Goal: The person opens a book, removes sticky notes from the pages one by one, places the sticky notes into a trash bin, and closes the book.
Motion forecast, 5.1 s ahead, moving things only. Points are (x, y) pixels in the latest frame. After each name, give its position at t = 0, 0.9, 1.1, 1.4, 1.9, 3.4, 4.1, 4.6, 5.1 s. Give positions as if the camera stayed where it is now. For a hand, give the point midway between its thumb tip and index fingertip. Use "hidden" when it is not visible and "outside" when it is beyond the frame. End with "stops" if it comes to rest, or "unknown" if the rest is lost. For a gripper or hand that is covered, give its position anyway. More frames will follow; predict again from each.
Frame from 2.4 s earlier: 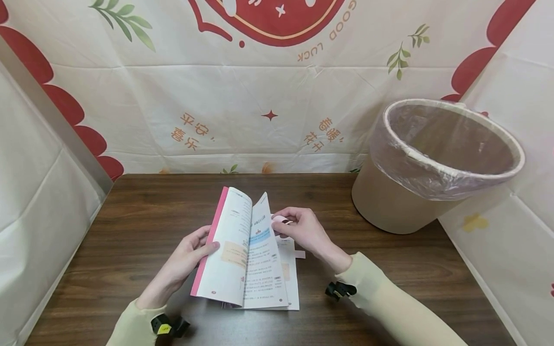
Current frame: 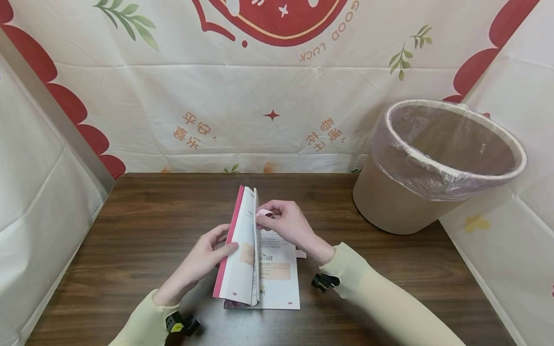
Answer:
pink-edged paperback book: (255, 253) (251, 253) (250, 253) (251, 253) (254, 253) (253, 253) (250, 253) (245, 253) (242, 252)
pale pink sticky tab: (263, 212) (246, 209) (244, 209) (243, 209) (243, 210) (246, 210) (257, 211) (276, 216) (293, 222)
left hand: (248, 237) (235, 234) (234, 233) (238, 233) (245, 234) (243, 234) (236, 233) (226, 234) (218, 235)
right hand: (266, 216) (249, 213) (247, 213) (246, 213) (248, 215) (249, 214) (259, 215) (278, 219) (295, 224)

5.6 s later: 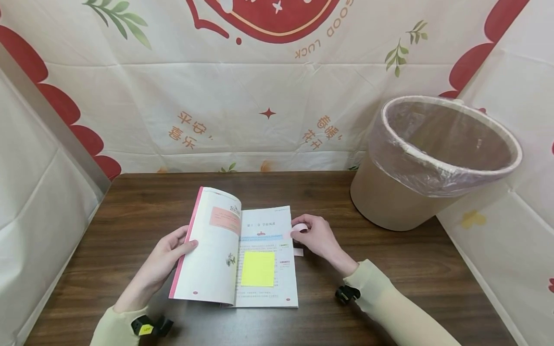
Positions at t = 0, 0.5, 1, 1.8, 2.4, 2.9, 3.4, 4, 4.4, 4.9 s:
pale pink sticky tab: (298, 228) (297, 232) (295, 236) (290, 238) (296, 236) stops
right hand: (301, 229) (299, 233) (298, 238) (292, 242) (281, 258) (273, 273) (268, 279) (267, 278) (268, 273) (268, 271)

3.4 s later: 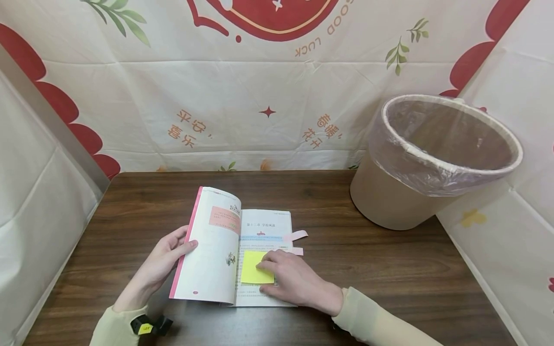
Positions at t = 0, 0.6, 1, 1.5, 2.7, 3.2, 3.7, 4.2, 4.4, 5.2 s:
yellow square sticky note: (256, 267) (255, 266) (254, 264) (255, 261) (257, 259) (259, 259) (261, 258) (264, 257) (265, 257) (269, 255)
right hand: (268, 279) (267, 277) (267, 273) (268, 270) (275, 263) (278, 261) (280, 260) (283, 260) (284, 260) (288, 259)

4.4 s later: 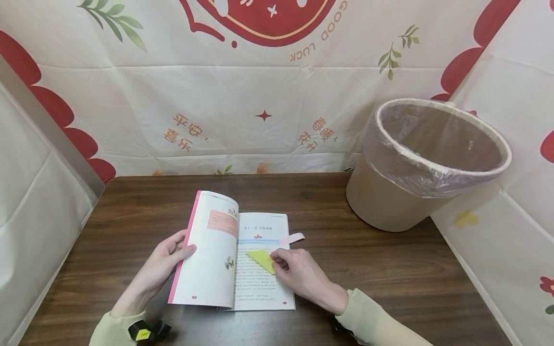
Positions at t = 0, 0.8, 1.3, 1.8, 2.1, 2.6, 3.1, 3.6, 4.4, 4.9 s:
yellow square sticky note: (262, 259) (266, 257) (268, 256) (271, 255) (274, 255) (279, 253) (286, 250) (299, 235) (320, 215) (343, 189)
right hand: (281, 262) (285, 262) (289, 262) (292, 260) (294, 260) (299, 257) (307, 253) (321, 241) (344, 222) (368, 199)

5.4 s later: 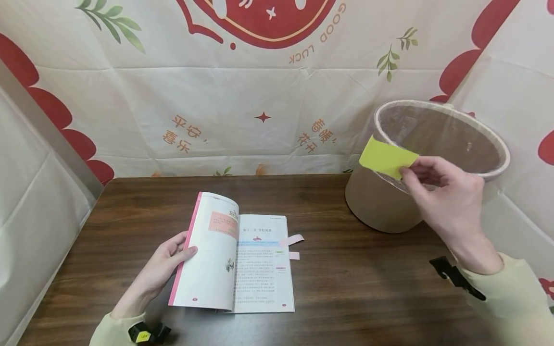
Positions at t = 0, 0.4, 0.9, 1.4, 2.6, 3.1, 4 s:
yellow square sticky note: (388, 160) (418, 142) (442, 132) (445, 135) (434, 153) hidden hidden
right hand: (414, 168) (444, 152) (471, 141) (475, 141) (465, 154) (464, 155) (425, 163)

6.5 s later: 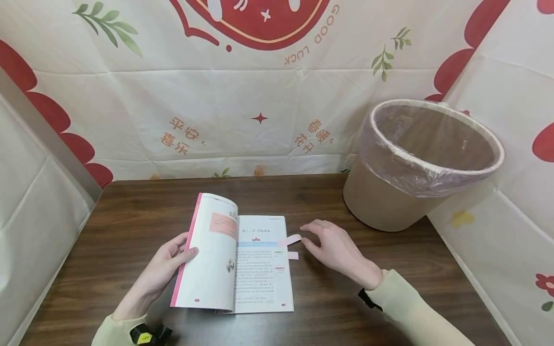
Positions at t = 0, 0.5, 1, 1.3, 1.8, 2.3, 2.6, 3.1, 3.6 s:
right hand: (311, 235) (303, 240) (299, 240) (297, 239) (296, 239) (296, 238) (297, 239) stops

